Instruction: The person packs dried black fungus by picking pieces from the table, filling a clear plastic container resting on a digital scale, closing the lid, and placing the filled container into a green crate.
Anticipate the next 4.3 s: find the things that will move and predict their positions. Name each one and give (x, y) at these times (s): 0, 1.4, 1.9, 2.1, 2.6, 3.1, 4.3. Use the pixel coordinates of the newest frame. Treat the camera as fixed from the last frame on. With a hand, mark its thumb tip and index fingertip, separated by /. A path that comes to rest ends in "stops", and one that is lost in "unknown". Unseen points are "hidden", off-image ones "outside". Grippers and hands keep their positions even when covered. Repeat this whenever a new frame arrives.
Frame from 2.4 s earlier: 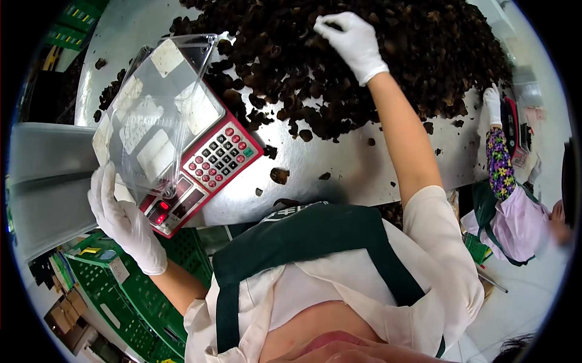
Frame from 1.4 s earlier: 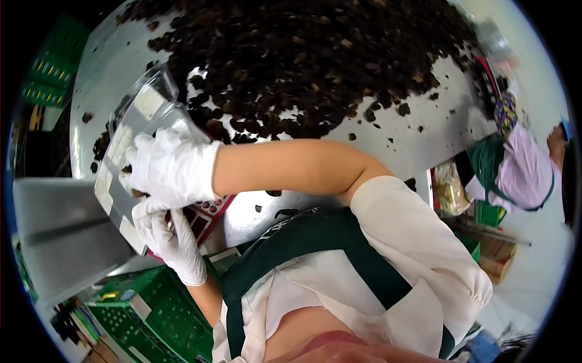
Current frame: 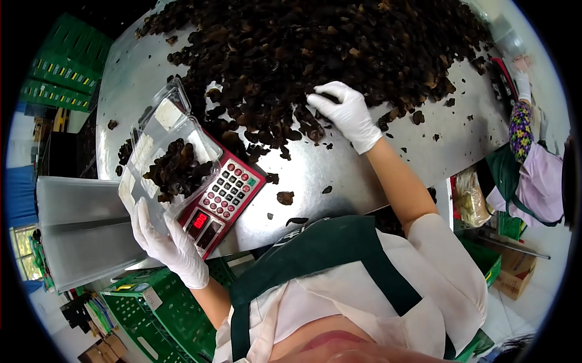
handful of black fungus: hidden hidden hidden hidden hidden (392, 129) (398, 113)
left hand: (162, 217)/(141, 204) (153, 198)/(146, 192) (171, 227)/(159, 220) (240, 218)/(239, 212) (228, 199)/(214, 166) (210, 164)/(185, 136) (303, 216)/(303, 188)
right hand: (311, 97)/(311, 94) (164, 204)/(146, 176) (162, 179)/(153, 160) (238, 229)/(225, 209) (315, 145)/(302, 130) (403, 121)/(376, 114) (400, 113)/(398, 103)

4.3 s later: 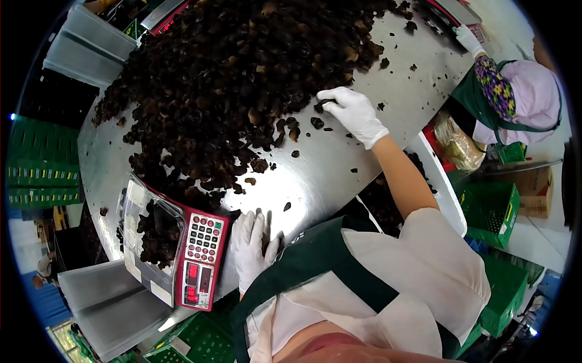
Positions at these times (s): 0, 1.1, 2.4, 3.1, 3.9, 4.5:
handful of black fungus: (325, 104) (309, 119) (260, 132) (220, 122) (178, 223) (179, 207)
left hand: (274, 238)/(260, 215) (276, 214)/(269, 193) (266, 215)/(258, 195) (265, 214)/(261, 200) (234, 265)/(221, 258) (229, 270)/(217, 265)
right hand: (326, 104)/(320, 95) (294, 119)/(296, 122) (232, 144)/(235, 141) (192, 149)/(193, 143) (161, 261)/(141, 258) (146, 261)/(138, 251)

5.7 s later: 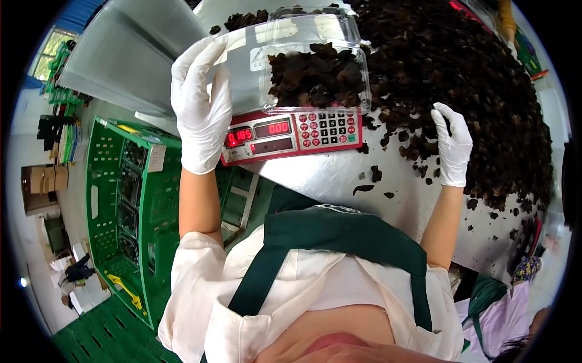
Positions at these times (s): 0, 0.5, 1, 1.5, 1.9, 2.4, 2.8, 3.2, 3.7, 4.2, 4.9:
clear plastic clamshell container: (313, 67) (313, 67) (313, 67) (313, 67) (313, 67) (313, 67) (313, 67) (313, 67) (304, 66) (306, 75) (295, 111)
handful of black fungus: (314, 78) (314, 78) (314, 78) (314, 78) (314, 78) (314, 78) (314, 78) (314, 78) (305, 80) (307, 78) (304, 114)
left hand: (221, 67)/(227, 41) (215, 91)/(220, 66) (332, 91)/(348, 82) (331, 87)/(338, 79) (352, 89)/(363, 82) (402, 210)/(397, 201) (339, 177)/(345, 171) (271, 20)/(262, 7) (229, 69)/(235, 33) (273, 106)/(266, 66) (249, 166)/(234, 123)
right hand: (435, 112)/(439, 107) (400, 65)/(402, 65) (363, 42)/(366, 39) (406, 69)/(405, 69) (456, 104)/(455, 103) (455, 127)/(456, 124) (336, 36)/(338, 36) (454, 128)/(432, 117) (394, 92)/(361, 111) (365, 108)/(358, 132) (351, 137)/(349, 152)

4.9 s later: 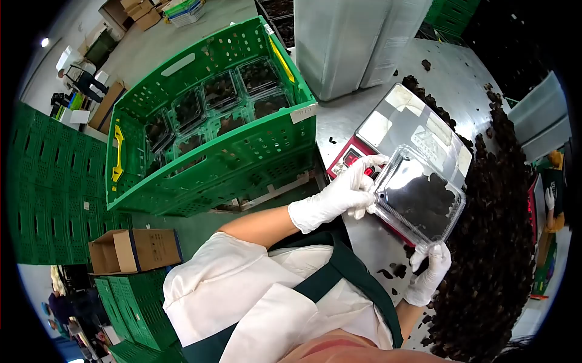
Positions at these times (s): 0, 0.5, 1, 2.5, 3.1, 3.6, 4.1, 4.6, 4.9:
clear plastic clamshell container: (418, 196) (410, 183) (247, 78) hidden hidden hidden hidden hidden hidden
handful of black fungus: (422, 203) (415, 187) (244, 74) hidden hidden hidden hidden hidden hidden
handful of black fungus: hidden hidden hidden (432, 277) (439, 234) (469, 250) (443, 177) (435, 185) (435, 185)
left hand: (371, 200)/(381, 161) (315, 167)/(334, 111) (220, 62)/(232, 54) (415, 195)/(438, 188) (401, 201)/(431, 203) (402, 166)/(419, 167) (412, 192)/(428, 192) (412, 194)/(428, 193) (409, 202)/(436, 193)
right hand: (438, 243)/(421, 248) (454, 228)/(442, 235) (442, 227)/(438, 226) (440, 277)/(444, 274) (441, 234)/(447, 230) (489, 240)/(482, 226) (451, 172)/(454, 162) (472, 227)/(494, 219) (457, 233)/(484, 220)

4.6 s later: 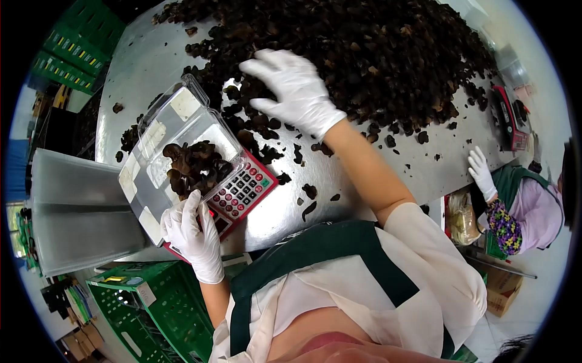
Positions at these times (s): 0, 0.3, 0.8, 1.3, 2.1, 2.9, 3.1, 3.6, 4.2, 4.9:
handful of black fungus: hidden hidden (277, 76) (310, 66) (185, 124) (175, 155) (180, 159) (194, 168) stops
left hand: (202, 205)/(197, 192) (209, 212)/(188, 197) (226, 221)/(227, 208) (181, 212)/(164, 195) (185, 206)/(153, 188) (175, 203)/(163, 196) (176, 215)/(161, 208) (294, 203)/(297, 182) (323, 197)/(326, 169) (318, 196)/(324, 171)
right hand: (258, 99)/(249, 64) (277, 105)/(263, 65) (271, 78)/(273, 71) (302, 37)/(295, 42) (151, 116)/(151, 126) (155, 175)/(150, 166) (159, 194)/(161, 168) (388, 178)/(387, 184) (343, 70)/(333, 63) (434, 180)/(431, 158)

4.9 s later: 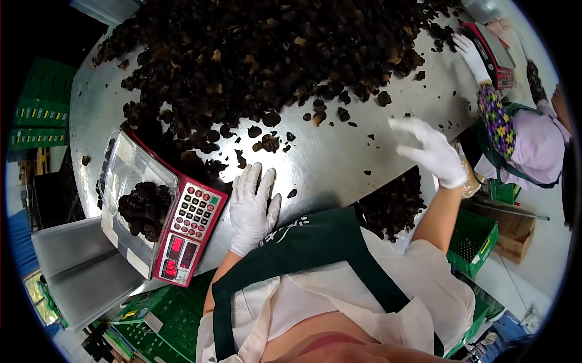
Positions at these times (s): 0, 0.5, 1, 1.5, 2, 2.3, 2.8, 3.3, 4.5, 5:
handful of black fungus: hidden hidden hidden hidden hidden hidden (258, 77) (250, 100) (111, 200) (127, 167)
left hand: (274, 197)/(270, 171) (273, 196)/(267, 172) (270, 196)/(269, 172) (270, 196)/(269, 172) (270, 195)/(269, 172) (271, 196)/(269, 173) (273, 195)/(268, 174) (268, 203)/(257, 182) (126, 280)/(108, 280) (115, 289)/(97, 295)
right hand: (402, 151)/(395, 124) (287, 124)/(283, 103) (325, 144)/(324, 91) (316, 148)/(319, 128) (305, 119)/(307, 86) (303, 111)/(302, 102) (249, 86)/(247, 73) (243, 80)/(229, 82) (93, 199)/(92, 197) (108, 160)/(105, 160)

